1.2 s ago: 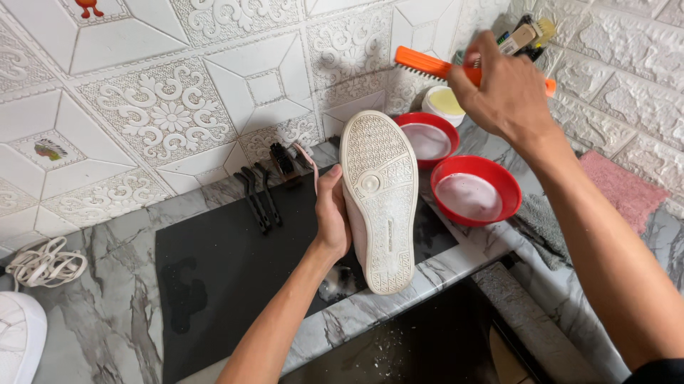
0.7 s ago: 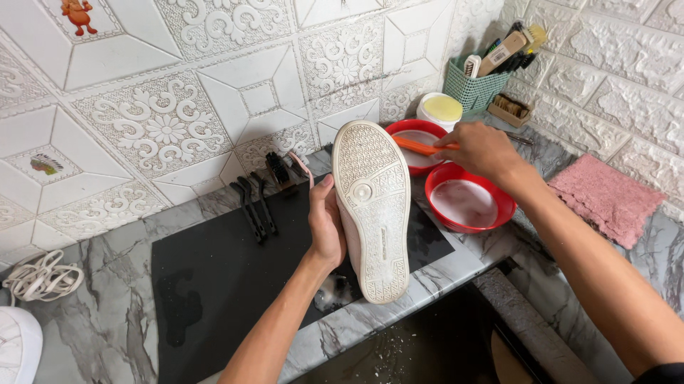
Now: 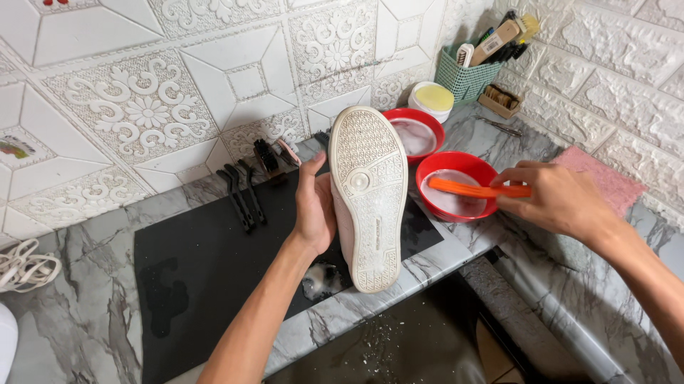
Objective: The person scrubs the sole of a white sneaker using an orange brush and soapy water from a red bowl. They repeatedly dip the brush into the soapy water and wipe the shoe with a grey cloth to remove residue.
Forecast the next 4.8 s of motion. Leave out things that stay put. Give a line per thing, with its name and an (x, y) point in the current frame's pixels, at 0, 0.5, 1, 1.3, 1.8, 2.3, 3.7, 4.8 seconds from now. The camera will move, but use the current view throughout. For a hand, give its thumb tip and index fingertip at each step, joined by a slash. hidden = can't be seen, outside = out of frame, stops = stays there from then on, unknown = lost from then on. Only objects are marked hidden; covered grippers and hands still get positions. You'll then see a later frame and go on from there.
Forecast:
white sneaker: (369, 197) (374, 197) (377, 201) (382, 203) (380, 205) (379, 215) (376, 207) (367, 207)
orange scrub brush: (497, 191) (499, 144) (456, 91) (418, 64) (405, 58) (383, 138) (412, 87) (458, 68)
left hand: (321, 161)/(368, 183) (331, 159)/(372, 186) (336, 157)/(381, 166) (340, 161)/(384, 172) (339, 164)/(375, 169) (336, 168)/(367, 173) (334, 168)/(374, 165) (335, 166)/(365, 164)
right hand: (499, 206)/(498, 193) (518, 161)/(511, 141) (435, 95)/(462, 117) (376, 40)/(413, 83) (370, 45)/(399, 79) (335, 138)/(375, 154) (385, 67)/(404, 103) (436, 44)/(451, 79)

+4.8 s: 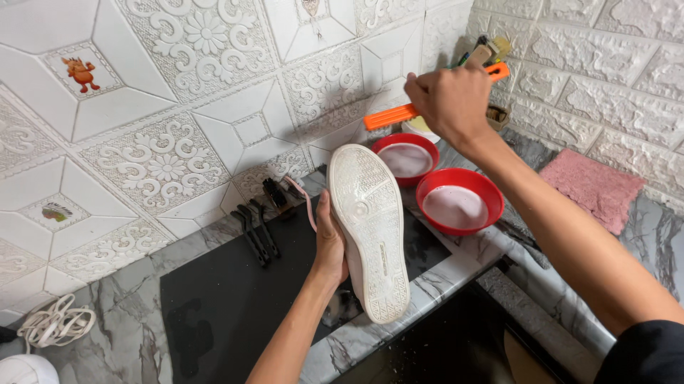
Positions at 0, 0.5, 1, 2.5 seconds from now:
white sneaker: (370, 231) (364, 227) (363, 220) (391, 219)
orange scrub brush: (436, 97) (450, 134) (447, 152) (433, 140)
left hand: (335, 198)/(364, 192) (331, 210)/(348, 186) (318, 194)/(342, 177) (378, 177)/(394, 199)
right hand: (413, 79)/(431, 107) (448, 148)/(437, 123) (440, 159)/(441, 154) (395, 129)/(426, 154)

